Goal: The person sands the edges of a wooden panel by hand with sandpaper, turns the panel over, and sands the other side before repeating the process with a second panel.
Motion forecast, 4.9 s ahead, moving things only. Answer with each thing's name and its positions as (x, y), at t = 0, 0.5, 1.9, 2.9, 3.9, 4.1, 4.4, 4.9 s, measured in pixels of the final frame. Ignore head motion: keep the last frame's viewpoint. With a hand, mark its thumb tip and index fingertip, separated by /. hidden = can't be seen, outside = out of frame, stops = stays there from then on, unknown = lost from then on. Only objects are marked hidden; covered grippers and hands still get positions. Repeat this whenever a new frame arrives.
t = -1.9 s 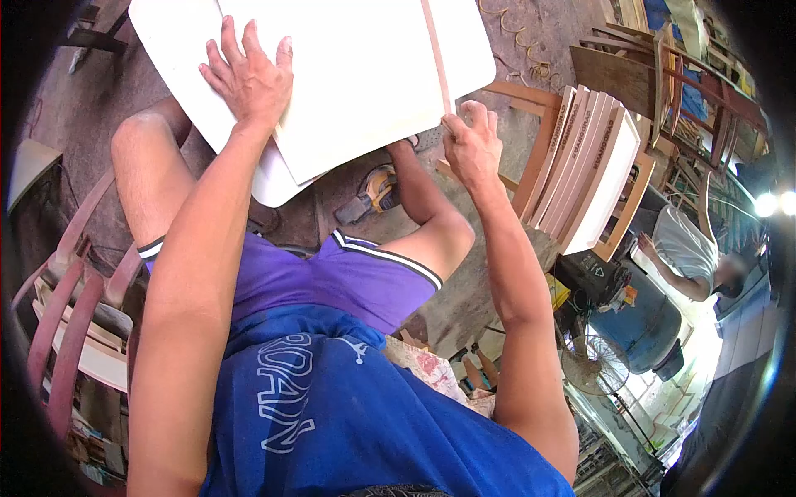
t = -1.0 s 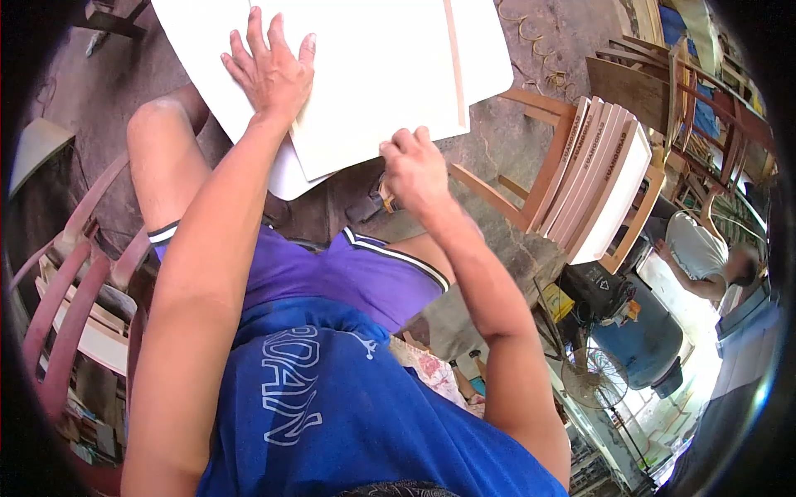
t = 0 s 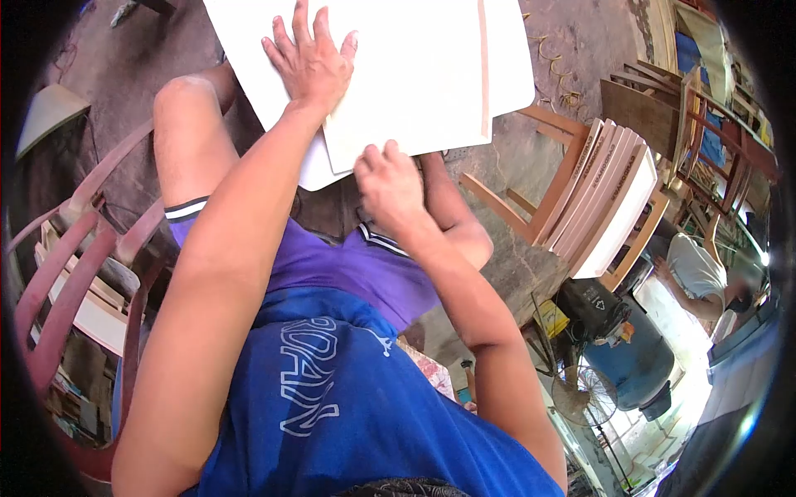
small folded sandpaper: (408, 149) (379, 155) (370, 169) hidden (367, 165) (372, 168) (381, 165) (401, 157)
right hand: (368, 186)/(368, 171) (380, 177)/(379, 163) (357, 193)/(348, 165) (381, 183)/(375, 158) (358, 192)/(352, 164) (360, 192)/(356, 164) (366, 192)/(364, 161) (385, 182)/(384, 154)

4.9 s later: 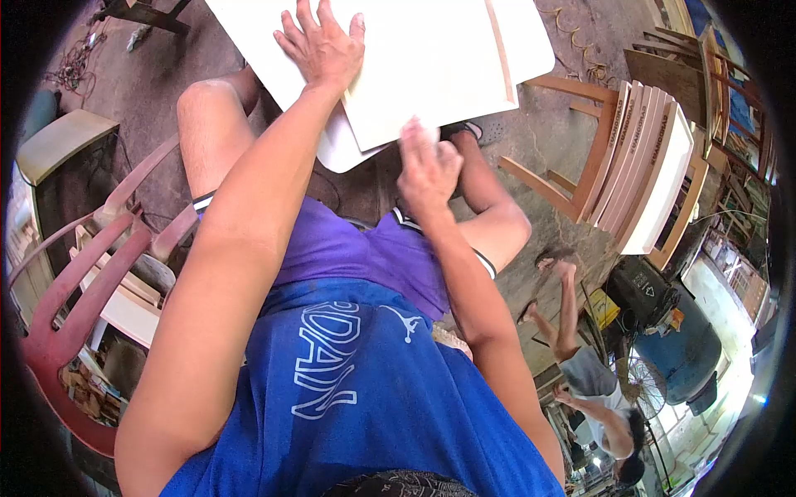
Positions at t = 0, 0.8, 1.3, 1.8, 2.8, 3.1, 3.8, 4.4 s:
pale wooden panel with raised rim: (408, 43) (410, 34) hidden hidden (411, 30) (413, 30) (408, 32) (412, 21)
small folded sandpaper: (425, 130) (520, 116) (524, 118) (525, 116) (519, 118) (503, 122) (510, 117) (419, 146)
right hand: (413, 158)/(407, 128) (503, 127)/(507, 102) (514, 125)/(517, 104) (516, 124)/(517, 104) (510, 127)/(509, 110) (508, 134)/(507, 121) (508, 129)/(512, 111) (423, 164)/(417, 147)

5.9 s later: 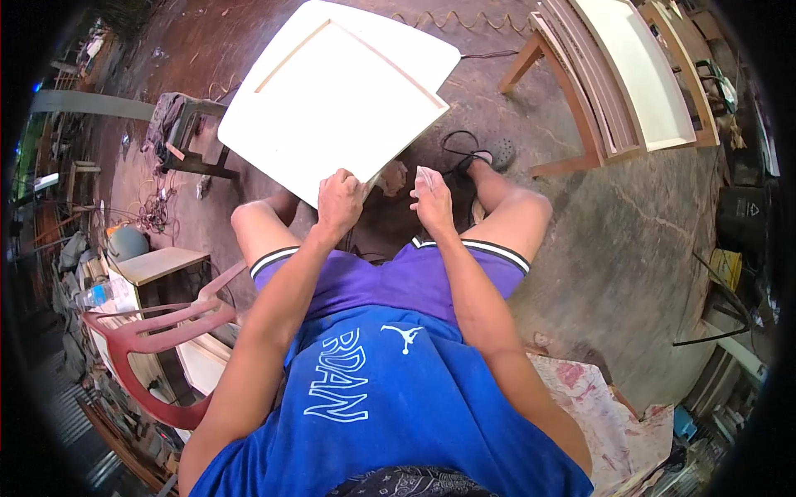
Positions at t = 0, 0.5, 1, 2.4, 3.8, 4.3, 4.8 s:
pale wooden panel with raised rim: (348, 102) (354, 101) (349, 98) (283, 53) (257, 75) (284, 79) (292, 58)
small folded sandpaper: (424, 176) (439, 175) (446, 164) (449, 179) (431, 195) (437, 178) (437, 176)
left hand: (363, 187)/(357, 187) (423, 140)/(427, 111) (436, 127)/(439, 105) outside (183, 116)/(204, 83) (217, 96)/(192, 51) (197, 50)/(189, 39)
right hand: (419, 177)/(417, 172) (436, 175)/(436, 170) (445, 161)/(441, 157) (450, 176)/(447, 171) (431, 188)/(430, 180) (435, 178)/(434, 168) (437, 173)/(435, 164)

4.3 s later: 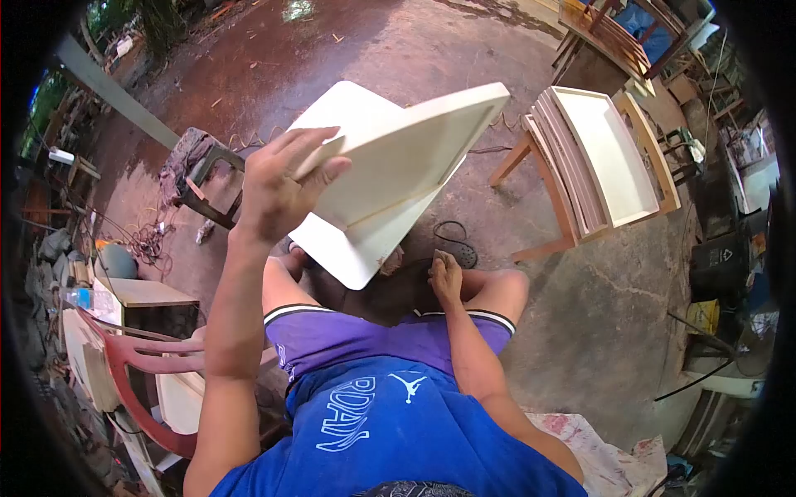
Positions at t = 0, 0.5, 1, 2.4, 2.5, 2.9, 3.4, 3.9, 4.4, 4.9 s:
pale wooden panel with raised rim: (392, 168) (354, 140) (359, 192) (356, 192) (355, 192) (353, 192) (350, 192) (349, 192) (356, 192) (358, 192)
small folded sandpaper: (440, 258) (442, 257) (422, 243) (426, 230) (426, 227) (429, 203) (415, 234) (417, 240) (421, 217) (421, 224)
left hand: (339, 162)/(320, 116) (284, 107)/(273, 92) (280, 207)/(279, 209) (325, 195)/(305, 184) (325, 194)/(305, 182) unknown
right hand: (439, 259)/(437, 250) (442, 254)/(440, 247) (420, 251)/(417, 238) (415, 228)/(427, 230) (419, 224)/(429, 226) (421, 201)/(431, 200) (420, 245)/(411, 231) (426, 252)/(411, 235) (432, 230)/(416, 210) (438, 235)/(418, 221)

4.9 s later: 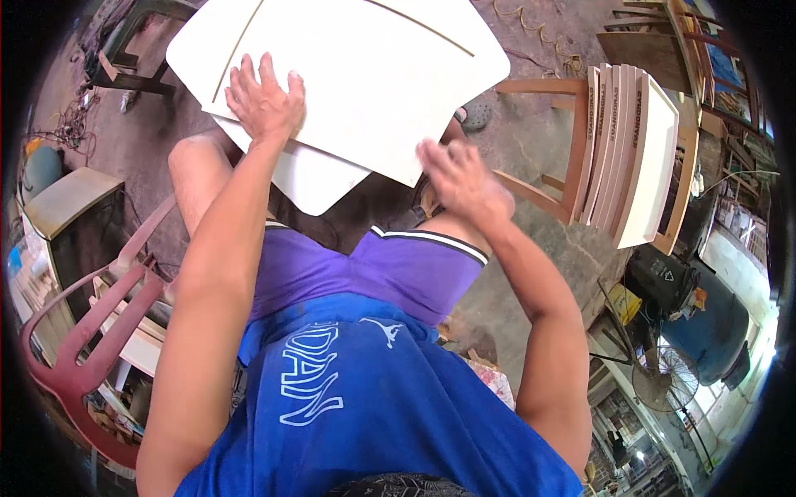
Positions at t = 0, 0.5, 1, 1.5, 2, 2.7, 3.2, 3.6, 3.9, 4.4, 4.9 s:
small folded sandpaper: (427, 153) (463, 82) (472, 73) (465, 92) (472, 76) (459, 101) (445, 135) (436, 153) (431, 164) (445, 139) (437, 150)
right hand: (444, 175)/(424, 149) (469, 93)/(465, 68) (477, 74)/(470, 59) (471, 90)/(461, 69) (476, 81)/(469, 60) (461, 113)/(452, 92) (444, 147)/(432, 128) (450, 155)/(431, 137) (436, 175)/(418, 162) (445, 157)/(430, 139) (445, 161)/(424, 153)

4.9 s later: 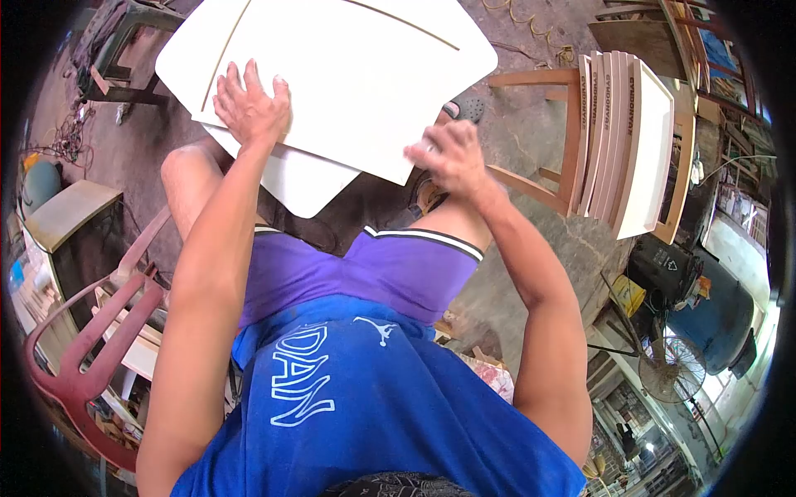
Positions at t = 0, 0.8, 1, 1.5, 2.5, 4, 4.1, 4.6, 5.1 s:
pale wooden panel with raised rim: (328, 78) (328, 75) (328, 75) (328, 73) (328, 83) (331, 78) (332, 78) (337, 78) (358, 87)
small folded sandpaper: (425, 147) (462, 75) (473, 55) (468, 69) (423, 161) (469, 69) (461, 76) (424, 110) (380, 207)
right hand: (435, 157)/(412, 150) (464, 82)/(445, 71) (471, 71)/(457, 57) (468, 80)/(452, 68) (429, 174)/(406, 159) (468, 78)/(454, 63) (451, 123)/(432, 107) (419, 120)/(419, 103) (370, 216)/(359, 192)

